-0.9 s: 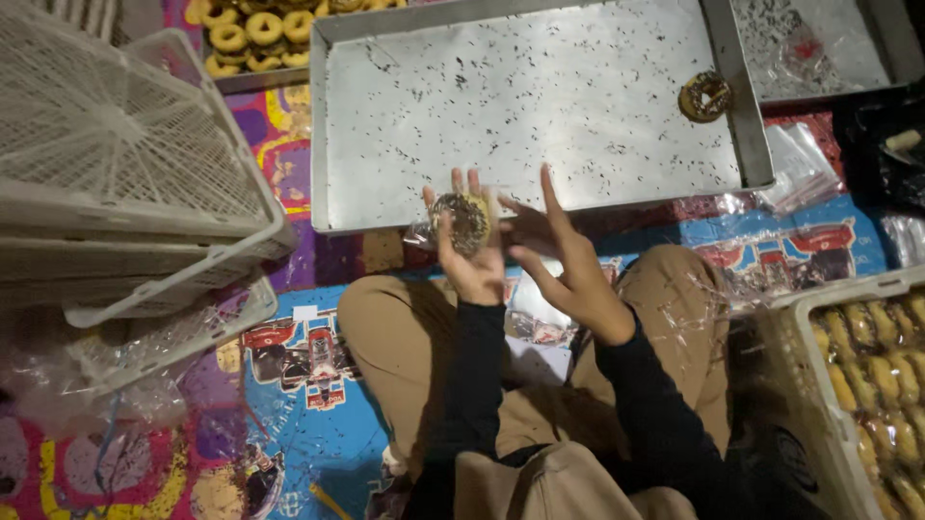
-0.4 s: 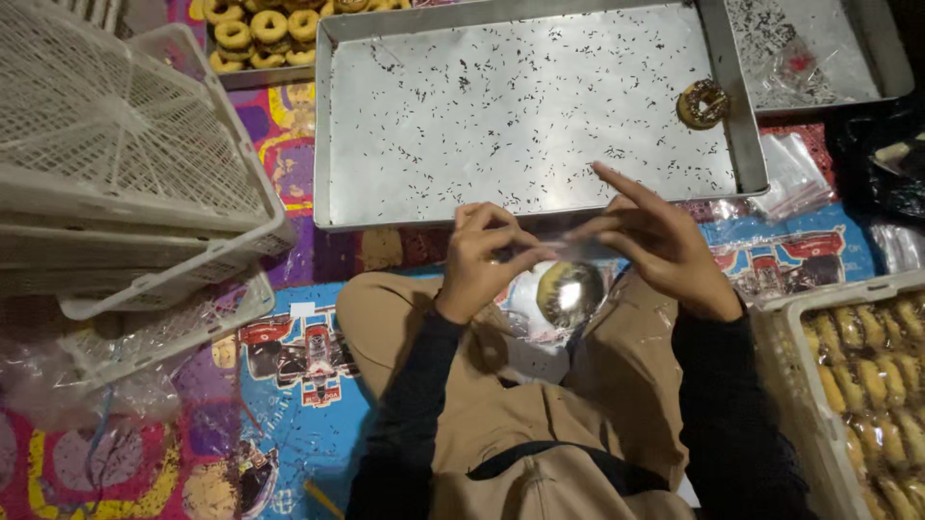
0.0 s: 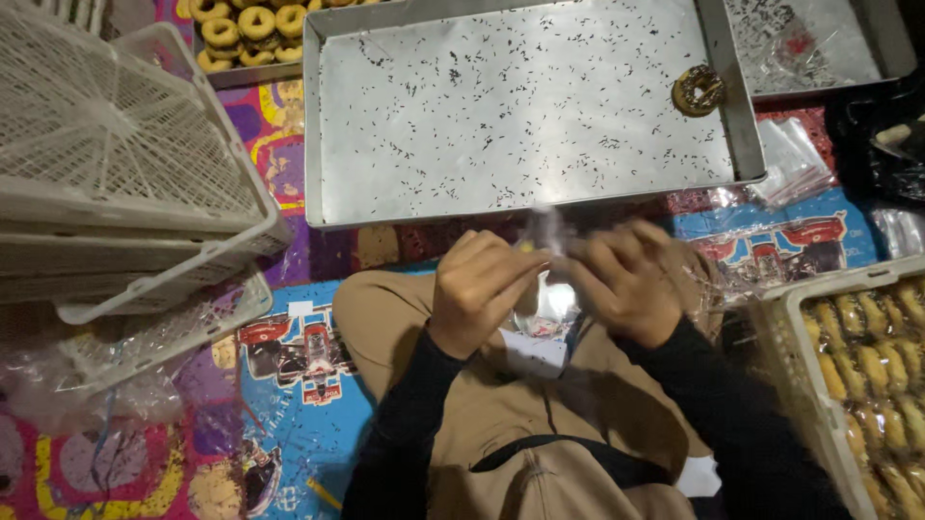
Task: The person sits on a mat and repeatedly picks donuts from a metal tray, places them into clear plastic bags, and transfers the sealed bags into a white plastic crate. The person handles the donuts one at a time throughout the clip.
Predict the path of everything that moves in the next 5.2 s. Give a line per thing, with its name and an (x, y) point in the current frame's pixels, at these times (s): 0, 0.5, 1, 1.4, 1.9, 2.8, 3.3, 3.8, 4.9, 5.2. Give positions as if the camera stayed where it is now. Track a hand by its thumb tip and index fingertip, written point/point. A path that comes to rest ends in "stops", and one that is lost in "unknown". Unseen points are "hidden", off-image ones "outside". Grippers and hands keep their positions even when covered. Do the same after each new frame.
sprinkled donut in clear bag: (541, 253) (480, 279) (461, 292) hidden hidden hidden hidden hidden hidden hidden
chocolate sprinkled donut: (698, 91) (698, 91) (698, 91) (698, 91) (698, 91) (698, 91) (596, 108) (492, 210) (485, 276) (482, 297)
clear plastic bag: hidden hidden hidden (540, 261) (536, 263) (512, 211) (481, 184) (490, 214) (485, 266) (483, 283)
left hand: (530, 267)/(527, 254) (452, 224)/(447, 228) (438, 291)/(429, 297) (476, 260)/(467, 248) (536, 281)/(532, 269) (484, 174)/(483, 174) (444, 167)/(462, 158) (459, 210)/(458, 173) (514, 309)/(515, 285) (443, 248)/(440, 246)
right hand: (590, 258)/(588, 241) (498, 260)/(498, 252) (529, 288)/(538, 272) (552, 275)/(552, 259) (547, 260)/(556, 261) (644, 133)/(664, 113) (605, 129)/(644, 70) (519, 232)/(556, 149) (599, 273)/(598, 248) (558, 292)/(541, 219)

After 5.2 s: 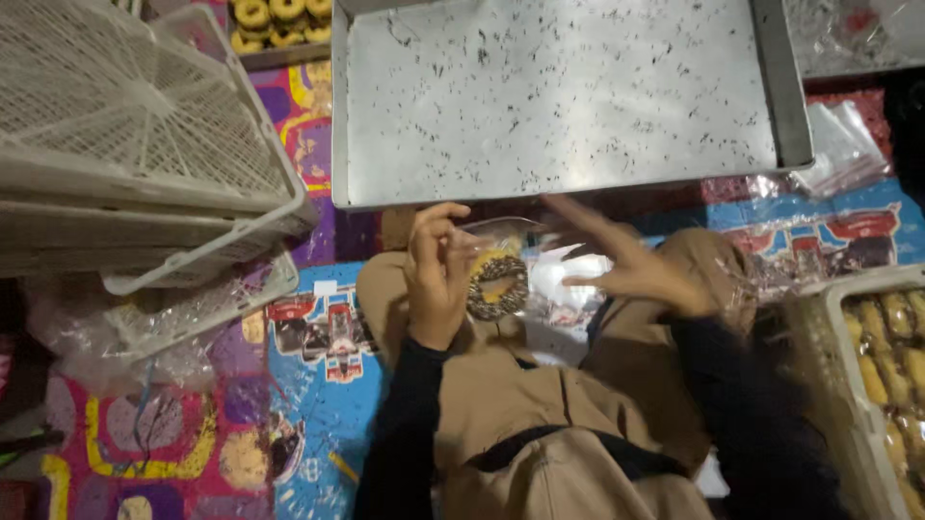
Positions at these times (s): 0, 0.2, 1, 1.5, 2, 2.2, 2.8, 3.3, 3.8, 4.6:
sprinkled donut in clear bag: hidden hidden (527, 261) (548, 238) (894, 396) (873, 387) outside outside outside hidden
chocolate sprinkled donut: (497, 285) (470, 260) (675, 323) (849, 321) (896, 318) (896, 318) (896, 318) (896, 318) (896, 318) hidden
clear plastic bag: (499, 270) (469, 251) (675, 323) (849, 321) (896, 318) (896, 318) (896, 318) (896, 318) (896, 318) hidden
bagged donut: hidden hidden hidden hidden hidden (551, 256) (757, 349) outside hidden hidden
bagged donut: (503, 251) (503, 251) (503, 251) (503, 251) (503, 251) (503, 251) (503, 251) (502, 257) (860, 363) (881, 324)
left hand: (460, 234)/(459, 232) (425, 233)/(424, 232) (527, 276)/(516, 233) (555, 242)/(551, 217) (751, 326)/(744, 293) (573, 289)/(575, 251) (719, 343)/(726, 291) (502, 280)/(493, 239) (738, 311)/(750, 309) (436, 281)/(447, 278)
right hand: (576, 285)/(563, 211) (490, 245)/(495, 244) (667, 344)/(691, 316) (864, 327)/(905, 313) (901, 405)/(918, 379) (894, 401)/(912, 391) (773, 375)/(798, 319) outside (830, 371)/(854, 342) (893, 320)/(870, 314)

